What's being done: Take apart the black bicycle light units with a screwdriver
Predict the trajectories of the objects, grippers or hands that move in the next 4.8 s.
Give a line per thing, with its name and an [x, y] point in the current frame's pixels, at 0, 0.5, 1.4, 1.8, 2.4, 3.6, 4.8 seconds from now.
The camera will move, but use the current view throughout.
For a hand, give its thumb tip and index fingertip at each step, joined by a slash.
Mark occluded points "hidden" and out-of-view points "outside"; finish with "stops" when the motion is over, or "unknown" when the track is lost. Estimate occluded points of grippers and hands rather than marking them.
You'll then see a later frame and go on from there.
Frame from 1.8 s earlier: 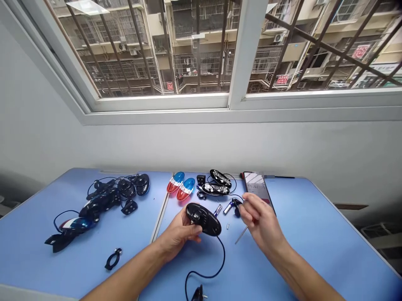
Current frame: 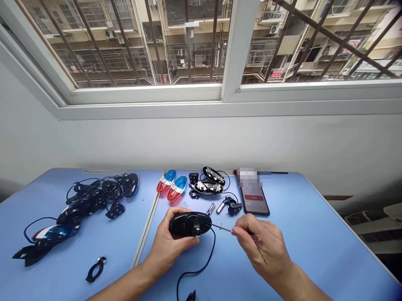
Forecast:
black bicycle light body with wired switch: [190, 224] [193, 230] [190, 225] [189, 224] [187, 221] [190, 223] [200, 246]
screwdriver with clear red handle: [234, 232] [232, 227] [232, 231] [233, 220] [228, 226] [228, 218] [227, 233]
left hand: [198, 237]/[187, 215] [201, 242]/[189, 218] [198, 235]/[185, 215] [197, 234]/[185, 214] [195, 229]/[182, 211] [197, 233]/[188, 216] [191, 257]/[203, 233]
right hand: [237, 222]/[239, 240] [233, 225]/[235, 232] [240, 232]/[239, 248] [234, 217]/[236, 225] [241, 228]/[234, 237] [239, 218]/[231, 219] [229, 233]/[221, 228]

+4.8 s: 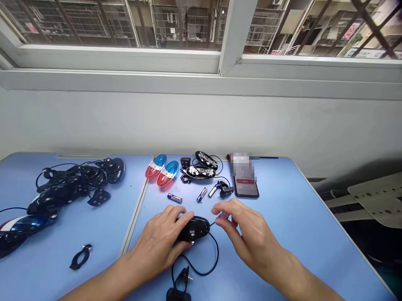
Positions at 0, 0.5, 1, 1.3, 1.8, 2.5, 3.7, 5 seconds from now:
black bicycle light body with wired switch: [191, 228] [190, 229] [191, 229] [191, 230] [190, 229] [189, 228] [190, 229] [187, 238]
screwdriver with clear red handle: [220, 217] [217, 219] [218, 219] [218, 220] [217, 219] [213, 219] [213, 220] [210, 229]
blue and silver battery: [175, 198] [182, 184] stops
left hand: [183, 239]/[195, 217] [182, 242]/[193, 219] [183, 241]/[193, 218] [184, 241]/[194, 218] [185, 242]/[194, 217] [186, 241]/[193, 216] [184, 240]/[190, 220] [189, 254]/[196, 229]
right hand: [222, 217]/[214, 212] [226, 222]/[214, 220] [226, 219]/[218, 222] [222, 219]/[215, 213] [224, 219]/[215, 222] [212, 216]/[207, 221] [213, 220]/[209, 220] [210, 221]/[208, 223]

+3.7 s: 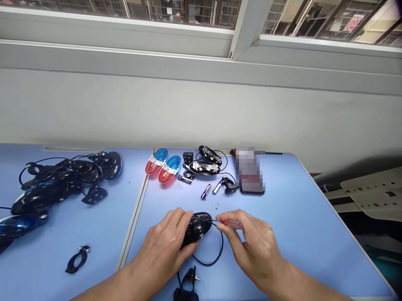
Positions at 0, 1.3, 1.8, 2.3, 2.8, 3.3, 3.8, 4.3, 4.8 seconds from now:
black bicycle light body with wired switch: [195, 227] [193, 238] [190, 238] [189, 232] [189, 233] [188, 231] [188, 224] stops
screwdriver with clear red handle: [224, 222] [219, 231] [231, 242] [230, 233] [222, 234] [216, 229] [212, 217] [218, 213] [218, 212]
left hand: [188, 238]/[194, 218] [195, 254]/[202, 228] [193, 252]/[191, 231] [187, 244]/[192, 223] [190, 244]/[193, 223] [190, 244]/[190, 223] [192, 235]/[186, 218] [190, 238]/[189, 215] [190, 239]/[189, 216]
right hand: [223, 222]/[220, 222] [219, 222]/[217, 225] [233, 238]/[231, 241] [234, 233]/[231, 235] [226, 232]/[227, 237] [219, 226]/[216, 227] [221, 212]/[212, 203] [220, 209]/[220, 196] [224, 208]/[225, 189]

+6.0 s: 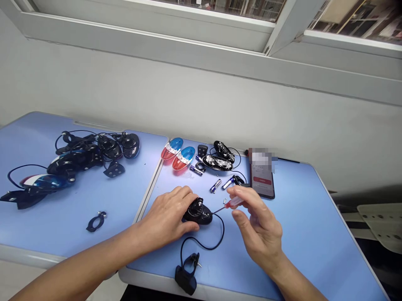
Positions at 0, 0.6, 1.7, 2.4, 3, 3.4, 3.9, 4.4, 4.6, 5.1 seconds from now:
screwdriver with clear red handle: [227, 206] [230, 204] [227, 206] [228, 206] [229, 207] [227, 205] [228, 206] [229, 202] [228, 204] [236, 197]
right hand: [235, 207]/[235, 192] [240, 206]/[237, 190] [235, 207]/[236, 191] [238, 207]/[237, 189] [236, 206]/[237, 190] [236, 204]/[235, 185] [233, 205]/[235, 188] [237, 198]/[235, 181] [233, 202]/[233, 182] [245, 186]/[242, 171]

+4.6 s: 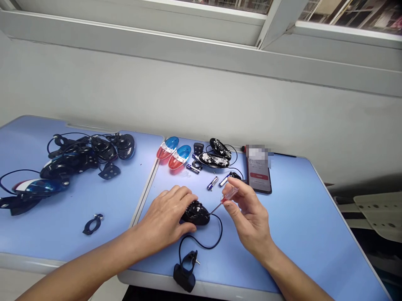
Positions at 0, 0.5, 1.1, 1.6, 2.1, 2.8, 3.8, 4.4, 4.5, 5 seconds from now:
black bicycle light body with wired switch: [194, 213] [193, 212] [194, 208] [194, 198] [186, 187] [191, 187] [202, 186] [221, 187] [214, 183] [213, 181]
screwdriver with clear red handle: [224, 201] [232, 193] [237, 198] [217, 205] [244, 215] [236, 202] [242, 234] hidden hidden hidden
red, white and blue light cover: hidden hidden [205, 220] [200, 210] [195, 202] [188, 213] stops
left hand: [191, 224]/[197, 203] [191, 221]/[197, 203] [197, 219]/[196, 200] [194, 211]/[194, 191] [197, 195]/[188, 177] [195, 182]/[191, 187] [215, 198]/[202, 180] [200, 162]/[214, 176] [193, 159]/[211, 172] [194, 166]/[203, 169]
right hand: [229, 199]/[228, 179] [240, 182]/[238, 168] [240, 180]/[231, 171] [205, 211]/[205, 186] [210, 205]/[210, 204] [220, 191]/[216, 189] [235, 197]/[219, 182] [232, 203]/[223, 171] [229, 203]/[217, 172] [221, 197]/[211, 170]

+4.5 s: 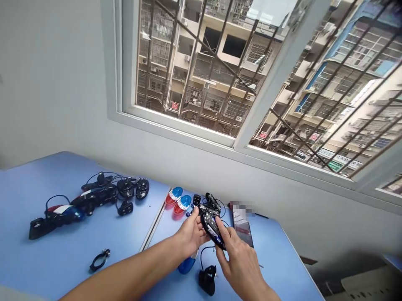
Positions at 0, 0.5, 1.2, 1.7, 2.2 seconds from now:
black bicycle light body with wired switch: [212, 227] [212, 225] [230, 236] [213, 254] [176, 287]
screwdriver with clear red handle: hidden hidden [243, 280] [224, 285] [233, 251]
left hand: [198, 206]/[210, 217] [195, 213]/[203, 216] [215, 219]/[211, 216] [217, 240]/[216, 236] [188, 264]/[194, 277]
right hand: [223, 244]/[215, 217] [218, 239]/[210, 216] [234, 246]/[227, 239] [212, 278]/[223, 238] [202, 243]/[199, 232]

